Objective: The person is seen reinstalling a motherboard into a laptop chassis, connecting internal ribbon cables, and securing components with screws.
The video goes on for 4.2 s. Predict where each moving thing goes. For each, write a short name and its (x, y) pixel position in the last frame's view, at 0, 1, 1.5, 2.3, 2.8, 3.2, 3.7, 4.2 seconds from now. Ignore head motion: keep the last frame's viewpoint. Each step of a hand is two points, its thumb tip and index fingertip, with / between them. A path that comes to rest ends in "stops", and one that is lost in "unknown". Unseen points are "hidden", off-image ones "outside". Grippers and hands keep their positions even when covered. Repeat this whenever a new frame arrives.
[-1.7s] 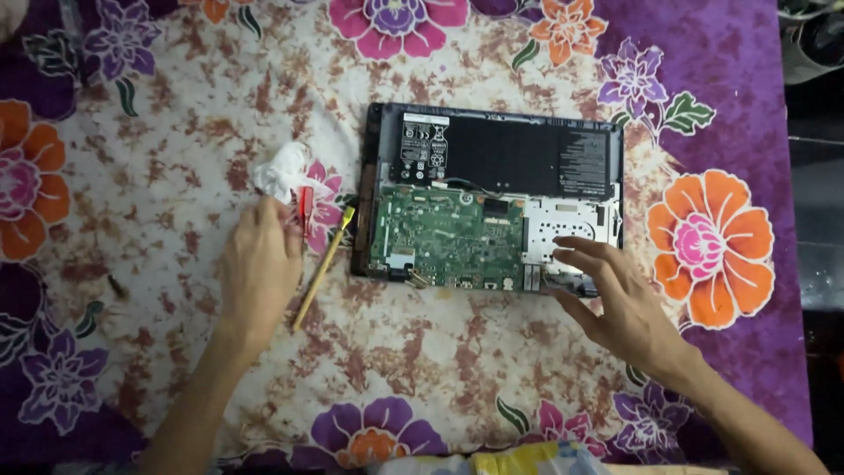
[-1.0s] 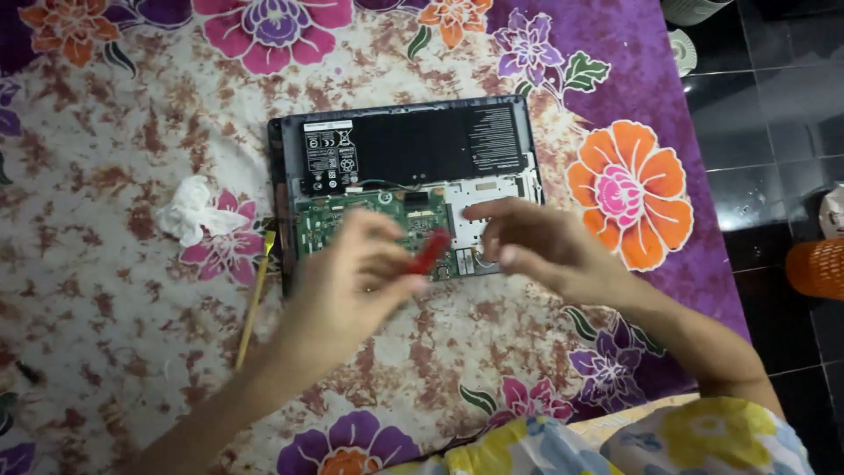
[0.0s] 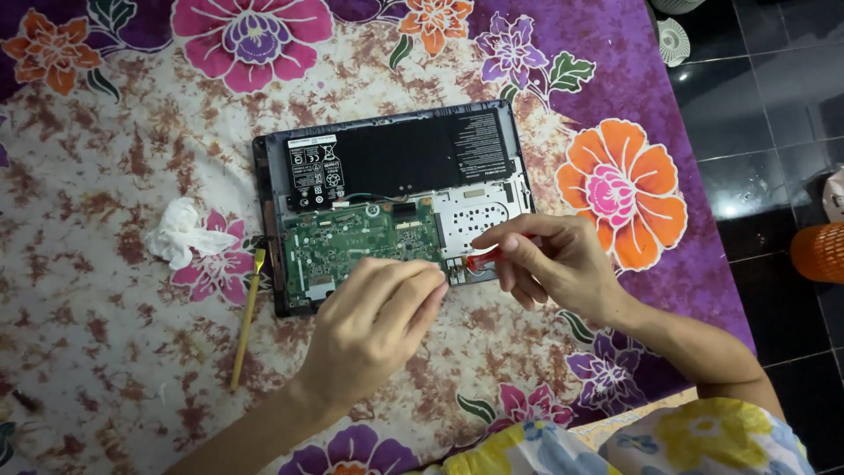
red-handled screwdriver: (472, 264) (481, 269) (477, 269) (477, 270) (498, 277) (499, 281) (498, 280) (505, 279)
left hand: (435, 286)/(436, 273) (427, 294)/(432, 272) (436, 286)/(434, 271) (437, 267)/(442, 256) (415, 269)/(414, 254) (420, 268)/(427, 258) (422, 263)/(435, 254) (432, 267)/(439, 252)
right hand: (503, 247)/(481, 244) (512, 262)/(477, 260) (501, 282)/(474, 256) (492, 294)/(476, 260) (518, 309)/(519, 277) (517, 317)/(520, 279) (518, 317)/(522, 284) (533, 302)/(536, 289)

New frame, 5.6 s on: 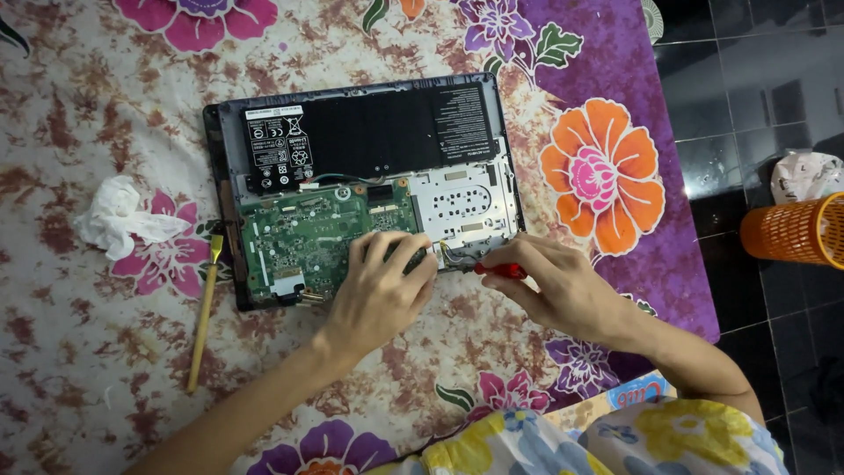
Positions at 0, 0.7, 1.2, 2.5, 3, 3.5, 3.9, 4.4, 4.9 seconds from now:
left hand: (430, 264)/(430, 263) (429, 266)/(429, 265) (429, 267)/(431, 264) (477, 262)/(465, 232) (480, 267)/(488, 229) (474, 268)/(472, 216) (481, 273)/(472, 231) (473, 268)/(457, 205) (484, 279)/(475, 214)
right hand: (488, 278)/(485, 265) (486, 277)/(484, 267) (477, 272)/(474, 272) (485, 262)/(471, 250) (480, 256)/(493, 256) (535, 275)/(491, 256) (525, 277)/(477, 250) (499, 275)/(475, 248) (480, 274)/(491, 255)

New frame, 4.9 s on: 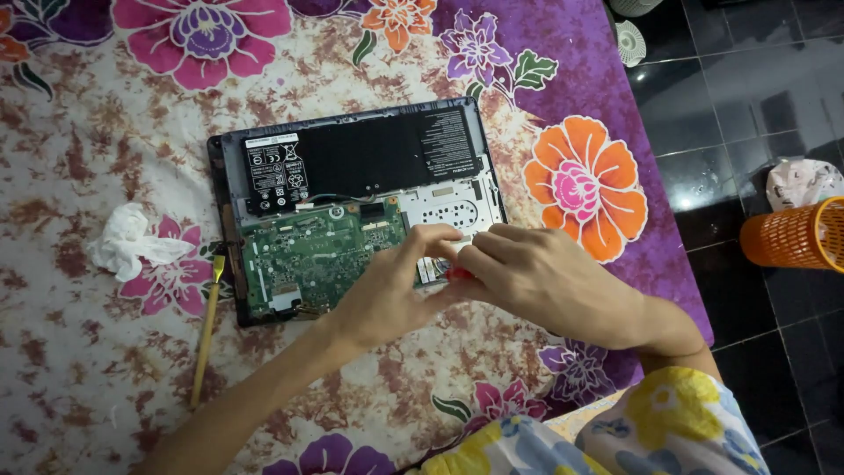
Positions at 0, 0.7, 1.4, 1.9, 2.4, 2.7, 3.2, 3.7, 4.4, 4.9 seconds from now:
left hand: (468, 292)/(454, 231) (458, 284)/(458, 235) (463, 278)/(461, 226) (462, 279)/(453, 225) (467, 282)/(453, 219) (463, 278)/(455, 220) (462, 278)/(462, 220) (460, 275)/(459, 209) (458, 277)/(460, 221) (463, 283)/(462, 213)
right hand: (461, 286)/(470, 268) (490, 279)/(432, 246) (473, 282)/(438, 238) (489, 278)/(437, 245) (470, 277)/(452, 253) (483, 273)/(438, 248) (458, 287)/(443, 259) (468, 277)/(435, 259) (475, 277)/(436, 249) (463, 283)/(440, 250)

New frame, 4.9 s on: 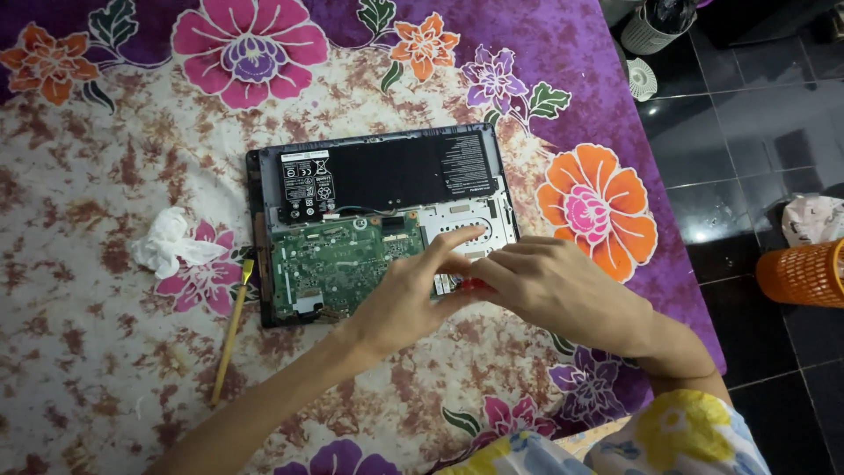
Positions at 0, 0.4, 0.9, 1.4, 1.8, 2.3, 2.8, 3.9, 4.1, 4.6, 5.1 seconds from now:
red-handled screwdriver: (472, 284) (474, 283) (475, 281) (484, 280) (483, 299) (483, 304) (471, 287) (381, 251) (373, 253) (401, 237) (390, 262)
left hand: (480, 296)/(481, 229) (477, 296)/(482, 238) (472, 289)/(476, 241) (420, 265)/(432, 239) (420, 326)/(429, 307) (436, 328)/(431, 312) (432, 298)/(422, 293) (333, 254)/(333, 241) (322, 252)/(321, 242) (280, 271)/(263, 250) (270, 312)/(261, 278)
right hand: (480, 295)/(460, 263) (480, 290)/(464, 260) (484, 290)/(453, 261) (506, 287)/(497, 272) (525, 313)/(520, 298) (528, 325)/(522, 297) (510, 312)/(508, 280) (421, 273)/(416, 256) (413, 275)/(405, 259) (434, 253)/(437, 235) (409, 271)/(387, 234)

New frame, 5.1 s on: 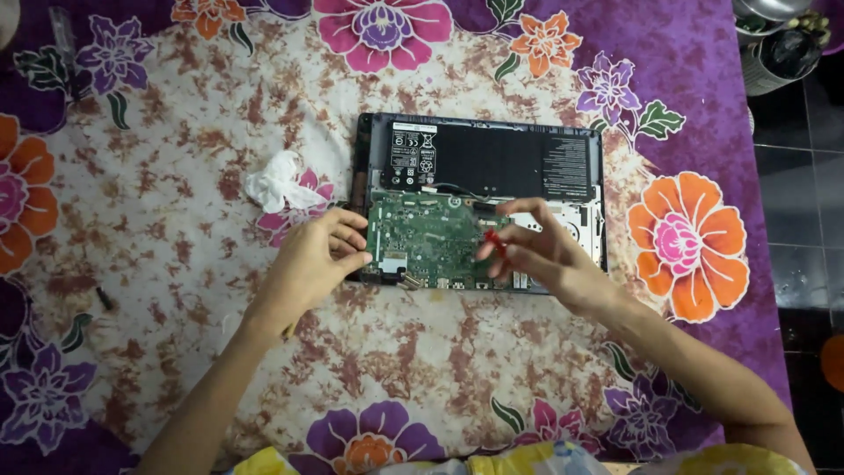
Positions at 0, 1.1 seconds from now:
red-handled screwdriver: (492, 239) (472, 250)
right hand: (509, 252)/(494, 211) (495, 262)/(479, 227)

